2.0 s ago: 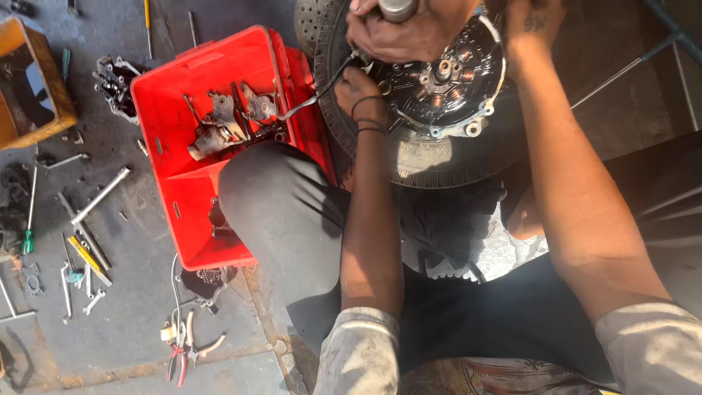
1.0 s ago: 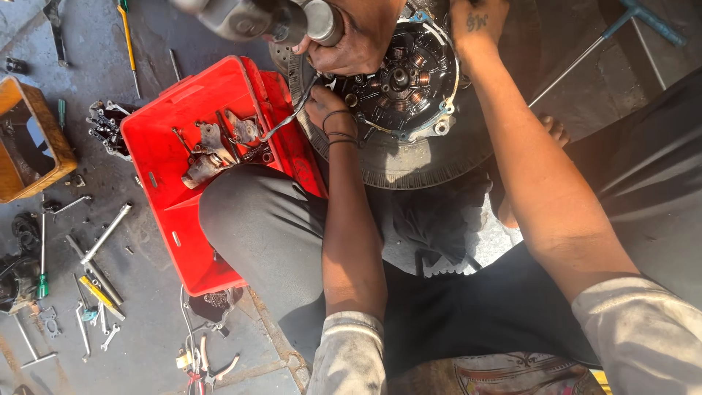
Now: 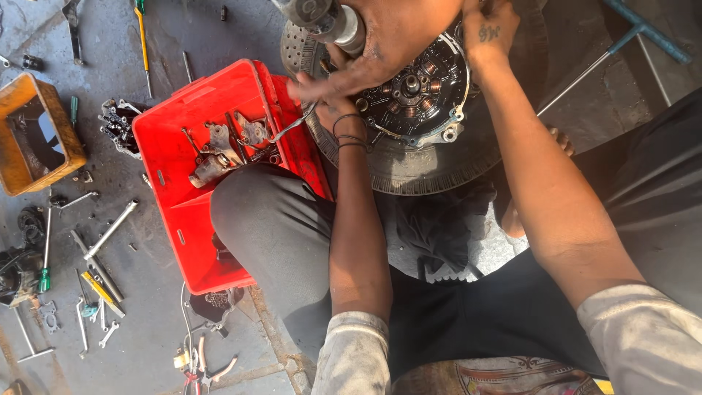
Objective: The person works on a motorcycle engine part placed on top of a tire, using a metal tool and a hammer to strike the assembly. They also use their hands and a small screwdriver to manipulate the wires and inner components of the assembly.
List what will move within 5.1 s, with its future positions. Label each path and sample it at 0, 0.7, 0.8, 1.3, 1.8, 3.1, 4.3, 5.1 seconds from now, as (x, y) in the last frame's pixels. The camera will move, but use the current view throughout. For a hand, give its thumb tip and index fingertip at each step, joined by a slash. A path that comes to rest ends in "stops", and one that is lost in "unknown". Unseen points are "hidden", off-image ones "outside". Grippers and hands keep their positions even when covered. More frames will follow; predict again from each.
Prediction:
motorcycle engine crankcase with stator coils: (411, 78) (409, 78) (407, 84) (405, 102) (397, 62) (401, 63) (395, 73) (394, 65)
left hand: (320, 84)/(328, 85) (325, 92)/(335, 100) (324, 96)/(333, 104) (327, 117)/(336, 123) (312, 80)/(324, 89) stops
right hand: outside/(475, 3) outside/(475, 8) outside/(471, 18) (452, 22)/(463, 31) outside outside (390, 51)/(389, 63) (443, 15)/(453, 9)

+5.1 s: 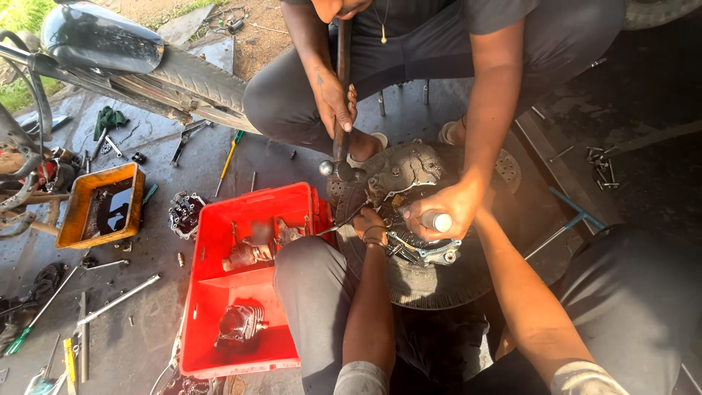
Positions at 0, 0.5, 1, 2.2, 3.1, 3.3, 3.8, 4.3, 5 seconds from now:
left hand: (362, 207)/(367, 214) (364, 206)/(370, 213) (363, 205)/(369, 211) (383, 201)/(379, 206) (366, 199)/(371, 211) stops
right hand: (458, 190)/(464, 189) (464, 179)/(467, 184) (457, 180)/(466, 178) (469, 170)/(477, 178) (463, 171)/(468, 179) stops

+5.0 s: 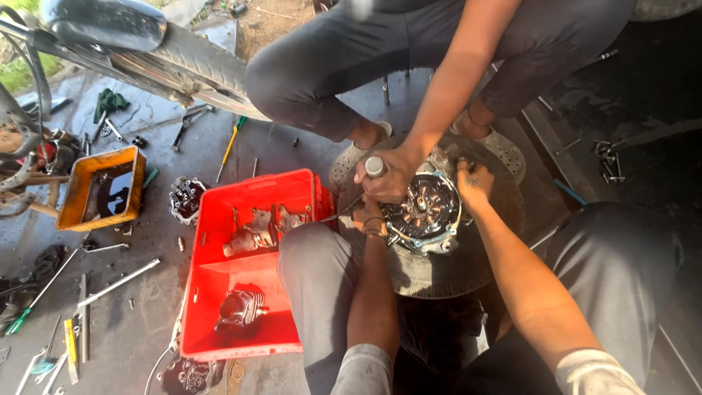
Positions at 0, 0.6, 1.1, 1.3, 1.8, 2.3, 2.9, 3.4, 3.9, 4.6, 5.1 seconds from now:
motorcycle engine crankcase with stator coils: (420, 200) (418, 203) (425, 201) (424, 201) (423, 199) (423, 199) (425, 201) (426, 201) (431, 200) stops
left hand: (365, 192)/(368, 203) (366, 185)/(370, 203) (369, 192)/(373, 202) (369, 191)/(373, 203) (367, 189)/(373, 201) (367, 187)/(373, 199) (369, 186)/(377, 202) (369, 186)/(377, 200) (374, 185)/(379, 198) stops

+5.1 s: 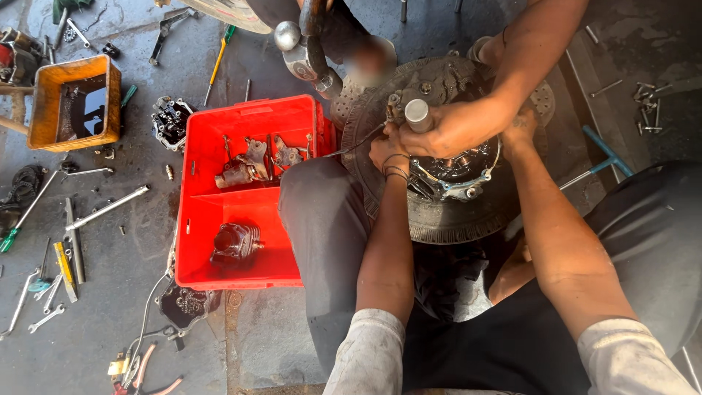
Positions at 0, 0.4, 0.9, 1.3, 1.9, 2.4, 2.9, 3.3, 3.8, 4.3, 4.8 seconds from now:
motorcycle engine crankcase with stator coils: (453, 145) (451, 145) (451, 143) (455, 145) (456, 146) (457, 146) (454, 145) (452, 143) (440, 148) stops
left hand: (389, 122)/(394, 138) (387, 123)/(395, 137) (386, 122)/(394, 137) (390, 120)/(396, 136) (390, 121)/(399, 138) (390, 121)/(397, 136) (387, 122)/(394, 138) (387, 123)/(394, 140) (376, 134)/(380, 151) (381, 138)/(378, 151) (379, 140)/(383, 155)

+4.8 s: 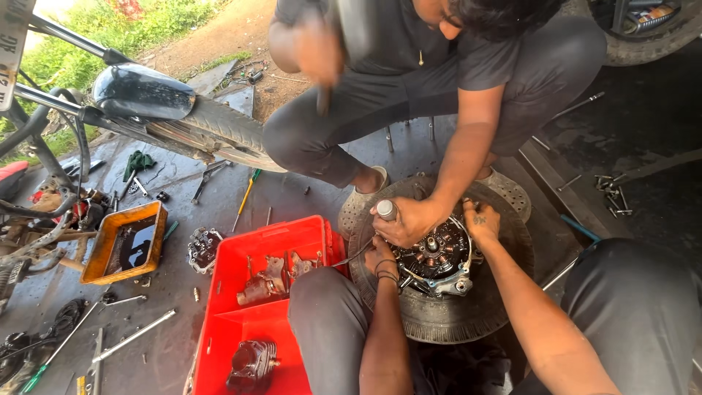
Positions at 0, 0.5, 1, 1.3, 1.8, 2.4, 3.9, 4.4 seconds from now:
right hand: (467, 200)/(475, 208) (467, 198)/(477, 207) (476, 198)/(489, 203) (471, 194)/(480, 202) (472, 194)/(488, 201) (468, 195)/(476, 203) (471, 194)/(478, 202) (470, 191)/(478, 198)

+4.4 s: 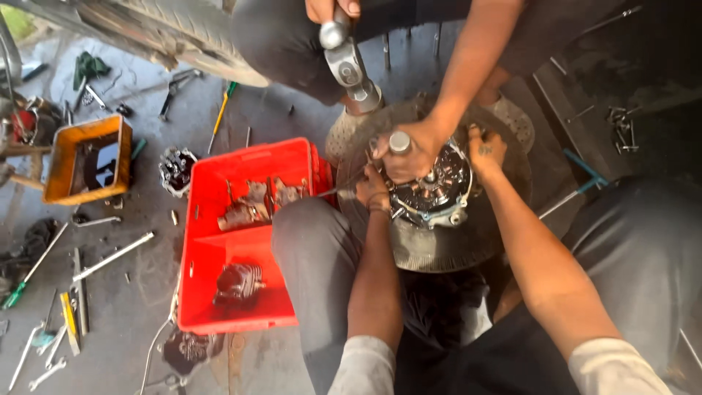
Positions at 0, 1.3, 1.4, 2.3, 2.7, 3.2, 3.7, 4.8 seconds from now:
right hand: (473, 125)/(481, 134) (473, 126)/(479, 134) (473, 126)/(482, 134) (472, 127)/(480, 137) (473, 122)/(486, 131) (478, 128)/(483, 139) (480, 128)/(483, 136) (464, 205)/(467, 198)

